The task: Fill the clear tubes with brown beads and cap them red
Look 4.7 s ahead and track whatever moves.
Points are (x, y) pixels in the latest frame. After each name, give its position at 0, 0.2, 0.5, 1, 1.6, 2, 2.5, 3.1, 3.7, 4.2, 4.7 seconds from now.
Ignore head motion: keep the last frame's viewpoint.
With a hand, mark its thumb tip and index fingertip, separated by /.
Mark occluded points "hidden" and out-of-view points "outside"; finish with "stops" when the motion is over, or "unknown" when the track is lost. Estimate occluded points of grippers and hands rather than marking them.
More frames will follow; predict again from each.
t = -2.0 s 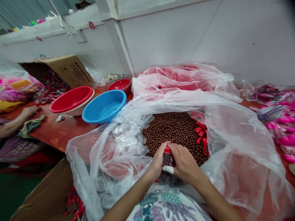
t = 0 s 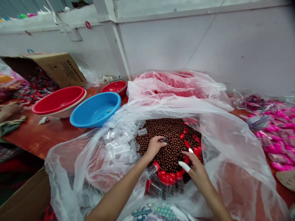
clear plastic tube: (162, 141) (165, 141) (164, 140) (161, 152) (164, 161) (166, 165) (163, 164) (164, 167) (165, 168) (164, 167) (165, 172)
red flip cap: hidden hidden hidden (181, 160) (178, 157) (177, 156) (168, 158) (171, 160) (168, 158) (165, 157) (166, 162)
left hand: (167, 144)/(166, 139) (167, 145)/(167, 139) (165, 144)/(164, 138) (161, 155)/(162, 148) (164, 166)/(165, 157) (167, 169)/(167, 161) (166, 167)/(166, 160) (166, 167)/(168, 158) (164, 158)/(166, 151) (162, 154)/(166, 148) (161, 154)/(167, 150)
right hand: (182, 162)/(182, 153) (184, 166)/(183, 158) (187, 174)/(186, 168) (186, 157)/(180, 155) (181, 154)/(176, 153) (180, 158)/(182, 152) (174, 166)/(171, 160) (174, 163)/(175, 151) (166, 173)/(167, 154) (165, 172)/(164, 154) (166, 177)/(165, 158)

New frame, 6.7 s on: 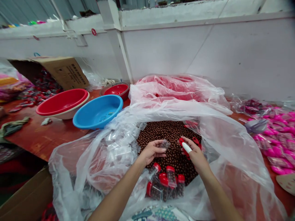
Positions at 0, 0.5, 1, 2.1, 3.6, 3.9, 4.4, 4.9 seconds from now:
clear plastic tube: (165, 145) (167, 154) (169, 158) (163, 166) (160, 157) (161, 154) (164, 160) (165, 167)
red flip cap: (182, 141) (175, 146) (174, 150) (170, 158) (163, 147) (163, 143) (164, 151) (165, 158)
left hand: (166, 151)/(166, 142) (166, 156)/(168, 150) (168, 158)/(172, 153) (162, 152)/(166, 149) (158, 145)/(163, 141) (158, 144)/(165, 143) (158, 145)/(167, 143) (163, 153)/(166, 147)
right hand: (182, 145)/(181, 137) (178, 149)/(174, 142) (180, 154)/(172, 147) (174, 160)/(172, 153) (182, 151)/(179, 145) (180, 150)/(177, 147) (164, 168)/(165, 146) (167, 170)/(164, 155)

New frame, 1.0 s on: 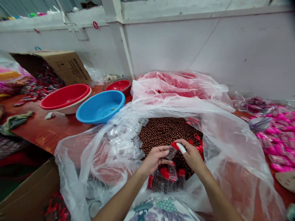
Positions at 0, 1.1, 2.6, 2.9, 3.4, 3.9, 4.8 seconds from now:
clear plastic tube: (171, 153) (164, 160) (161, 152) (162, 149) (165, 154) (166, 161) (159, 177)
red flip cap: (175, 145) (171, 152) (164, 142) (165, 138) (166, 145) (166, 153) (162, 167)
left hand: (170, 152)/(173, 148) (164, 147)/(167, 144) (160, 140)/(165, 136) (160, 139)/(167, 138) (160, 139)/(168, 138) (165, 148)/(167, 142) (151, 126)/(151, 120)
right hand: (181, 149)/(174, 142) (175, 155)/(174, 148) (183, 146)/(180, 141) (181, 145)/(178, 142) (165, 162)/(167, 141) (168, 164)/(165, 149) (169, 179)/(166, 161)

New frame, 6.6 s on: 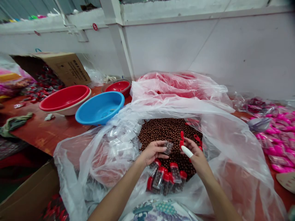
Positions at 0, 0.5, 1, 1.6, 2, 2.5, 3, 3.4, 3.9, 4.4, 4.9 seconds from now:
clear plastic tube: (168, 147) (170, 153) (169, 153) (165, 162) (167, 165) (171, 187) stops
red flip cap: (182, 141) (171, 142) (167, 143) (166, 152) (168, 156) (170, 177) stops
clear plastic tube: hidden hidden hidden hidden hidden hidden hidden hidden (149, 131) (161, 144) (171, 142)
red flip cap: hidden hidden hidden hidden hidden hidden hidden (193, 149) (183, 150) (187, 153) (190, 153)
left hand: (167, 150)/(169, 143) (171, 156)/(172, 148) (171, 153)/(171, 148) (165, 147)/(171, 154) (167, 151)/(173, 150) (149, 138)/(151, 135) (141, 130)/(140, 126) (138, 130)/(140, 128) (147, 134)/(149, 130) (159, 144)/(161, 144) (171, 144)/(170, 142)
right hand: (183, 148)/(182, 139) (177, 151)/(173, 141) (170, 160)/(172, 142) (167, 168)/(169, 151) (167, 170)/(166, 152) (174, 189)/(167, 165) (192, 164)/(182, 154) (194, 152)/(192, 145) (186, 154)/(182, 144) (187, 156)/(185, 149) (192, 156)/(190, 147)

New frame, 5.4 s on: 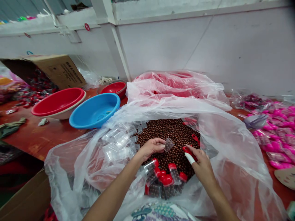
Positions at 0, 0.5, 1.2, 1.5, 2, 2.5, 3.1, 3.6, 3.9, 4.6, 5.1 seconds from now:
clear plastic tube: (168, 145) (170, 150) (172, 155) (171, 155) (168, 162) (164, 160) (166, 162) (166, 167) (166, 175) (169, 191) (169, 191)
red flip cap: (187, 150) (182, 147) (175, 149) (175, 149) (170, 153) (170, 151) (168, 151) (168, 158) (167, 163) (168, 180) (168, 180)
clear plastic tube: hidden hidden hidden hidden hidden hidden hidden hidden hidden (150, 144) (163, 145)
left hand: (165, 147)/(166, 144) (167, 154)/(169, 148) (171, 159)/(172, 154) (171, 159)/(171, 153) (166, 147)/(173, 155) (162, 145)/(167, 144) (163, 145)/(172, 156) (168, 151)/(176, 153) (160, 152)/(168, 152) (149, 146)/(153, 138) (164, 147)/(162, 143)
right hand: (189, 154)/(186, 145) (184, 152)/(182, 142) (180, 154)/(174, 145) (177, 158)/(173, 145) (167, 168)/(167, 151) (172, 161)/(174, 148) (165, 171)/(167, 147) (167, 173)/(166, 154) (168, 185)/(165, 161) (191, 156)/(187, 145) (192, 158)/(187, 145)

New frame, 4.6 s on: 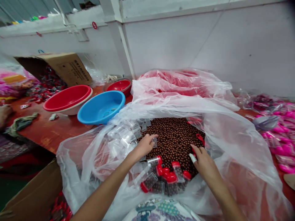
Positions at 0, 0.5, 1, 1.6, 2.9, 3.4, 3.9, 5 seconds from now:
clear plastic tube: (154, 142) (167, 143) (173, 143) (169, 147) (170, 155) (170, 156) (171, 156) (169, 165)
red flip cap: hidden (194, 151) (194, 150) (193, 150) (179, 150) (177, 152) (178, 151) (172, 157)
left hand: (153, 143)/(157, 135) (167, 145)/(166, 141) (172, 145)/(169, 142) (169, 151)/(169, 146) (170, 160)/(170, 154) (169, 161)/(169, 155) (170, 161)/(170, 156) (168, 149)/(174, 150)
right hand: (195, 155)/(191, 144) (196, 157)/(191, 144) (196, 156)/(193, 144) (193, 153)/(196, 144) (184, 156)/(179, 148) (186, 158)/(180, 153) (187, 157)/(181, 150) (170, 172)/(172, 154)

